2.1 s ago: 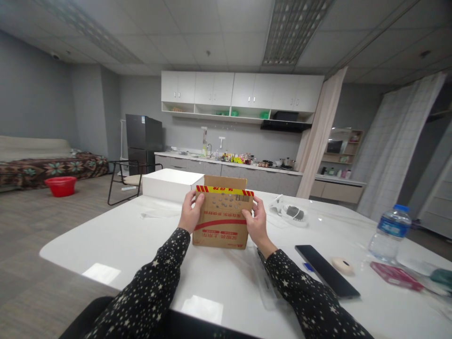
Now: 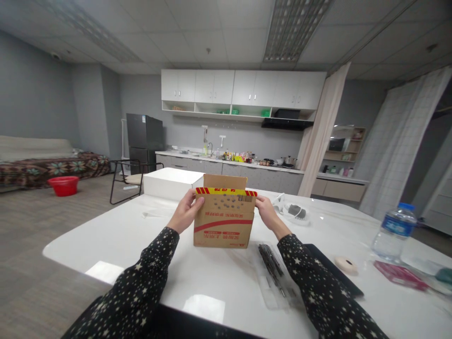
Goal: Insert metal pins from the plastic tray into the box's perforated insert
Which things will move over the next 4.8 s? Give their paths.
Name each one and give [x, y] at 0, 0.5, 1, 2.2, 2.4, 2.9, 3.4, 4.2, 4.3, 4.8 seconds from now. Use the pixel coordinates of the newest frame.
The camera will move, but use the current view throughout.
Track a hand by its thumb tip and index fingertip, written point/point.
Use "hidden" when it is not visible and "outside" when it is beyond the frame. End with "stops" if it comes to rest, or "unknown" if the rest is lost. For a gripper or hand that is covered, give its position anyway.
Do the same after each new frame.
cardboard box with red print: [223, 215] [224, 214] [224, 213] [222, 212] [221, 212] [220, 213] [219, 215] [223, 223] stops
left hand: [204, 198]/[205, 195] [200, 208]/[203, 205] [201, 209]/[203, 206] [200, 208]/[203, 203] [199, 206]/[201, 201] [198, 206]/[200, 200] [203, 185]/[206, 187] [220, 198]/[212, 204] [216, 189]/[210, 198] [178, 192]/[184, 193]

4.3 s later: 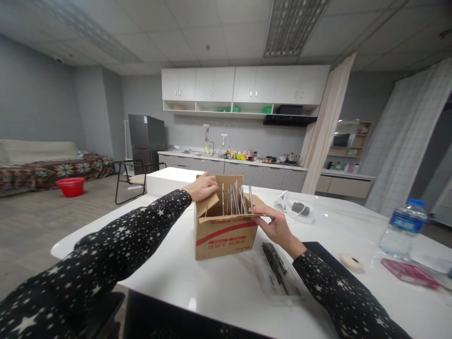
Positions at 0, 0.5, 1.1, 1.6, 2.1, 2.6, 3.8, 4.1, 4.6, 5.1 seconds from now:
left hand: [218, 187]/[211, 196] [179, 192]/[185, 192] [182, 202]/[184, 201] [197, 198]/[198, 198] [216, 203]/[214, 205] [216, 202]/[210, 205] [216, 200]/[212, 194] [215, 200]/[213, 196] stops
right hand: [253, 217]/[249, 214] [252, 200]/[251, 194] [248, 203]/[245, 197] [247, 205]/[243, 201] [248, 208]/[243, 201] [268, 211]/[264, 205] [275, 260]/[267, 252] stops

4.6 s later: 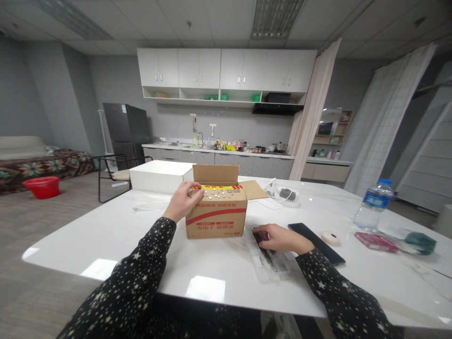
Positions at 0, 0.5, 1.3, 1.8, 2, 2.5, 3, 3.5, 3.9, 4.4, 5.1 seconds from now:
cardboard box with red print: [216, 207] [216, 207] [213, 208] [212, 208] [210, 208] [211, 206] [209, 204] stops
left hand: [202, 191]/[200, 189] [202, 191]/[200, 190] [200, 190]/[198, 189] [206, 193]/[208, 191] [234, 210]/[234, 198] [233, 211]/[240, 202] [211, 209]/[217, 199] [205, 210]/[209, 201] [198, 209]/[202, 200] [196, 207]/[192, 194] [195, 208]/[190, 194]

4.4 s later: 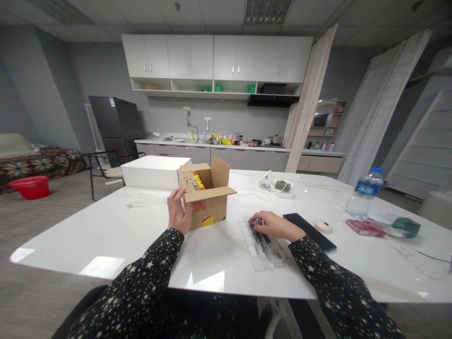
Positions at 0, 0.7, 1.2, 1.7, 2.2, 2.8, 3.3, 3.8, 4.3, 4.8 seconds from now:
metal pin: hidden hidden hidden hidden hidden hidden hidden [250, 200] [239, 182] [202, 177]
left hand: [189, 201]/[185, 188] [189, 203]/[183, 188] [188, 203]/[182, 189] [187, 204]/[182, 190] [186, 204]/[181, 190] [185, 204]/[182, 190] [184, 203]/[182, 189] [186, 205]/[184, 192] [183, 210]/[184, 194] [183, 208]/[184, 193]
right hand: [258, 228]/[251, 224] [258, 230]/[252, 227] [254, 227]/[254, 224] [252, 225]/[251, 226] [250, 215]/[247, 214] [251, 212]/[248, 212] [248, 213]/[245, 211] [252, 201]/[248, 202] [240, 178]/[236, 179] [204, 177]/[201, 179]

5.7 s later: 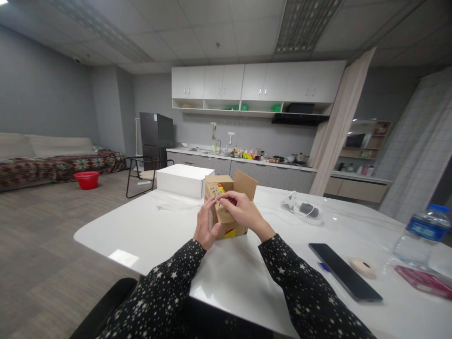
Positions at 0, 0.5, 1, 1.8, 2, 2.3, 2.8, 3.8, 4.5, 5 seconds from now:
metal pin: [220, 202] [219, 202] [219, 203] [219, 203] [219, 203] [219, 203] [219, 204] [221, 203] [253, 185] [255, 184]
left hand: [220, 223]/[216, 200] [221, 224]/[215, 202] [221, 223]/[215, 203] [221, 223]/[215, 203] [220, 223]/[215, 202] [220, 223]/[215, 203] [221, 223]/[215, 202] [220, 222]/[215, 203] [198, 213]/[204, 200] [189, 205]/[197, 197]
right hand: [221, 200]/[216, 201] [221, 199]/[216, 201] [220, 200]/[215, 202] [220, 201]/[216, 205] [220, 202]/[217, 205] [220, 202]/[218, 206] [218, 203]/[220, 207] [221, 199]/[218, 201] [255, 180]/[252, 182] [257, 179]/[257, 183]

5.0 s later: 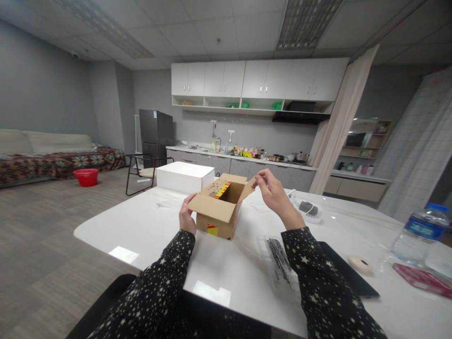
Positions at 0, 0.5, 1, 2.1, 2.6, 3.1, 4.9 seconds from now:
metal pin: [254, 182] [251, 191] [235, 195] [249, 194] [252, 200] [252, 201] [235, 197]
left hand: [187, 203]/[196, 195] [176, 198]/[182, 196] [204, 214]/[198, 214] [203, 212]/[204, 216] [196, 210]/[200, 215] [195, 210]/[200, 203] [202, 211]/[201, 199]
right hand: [256, 177]/[256, 181] [248, 192]/[250, 196] [232, 198]/[235, 203] [249, 188]/[248, 192] [249, 192]/[251, 195] [249, 194]/[250, 197] [236, 194]/[234, 197]

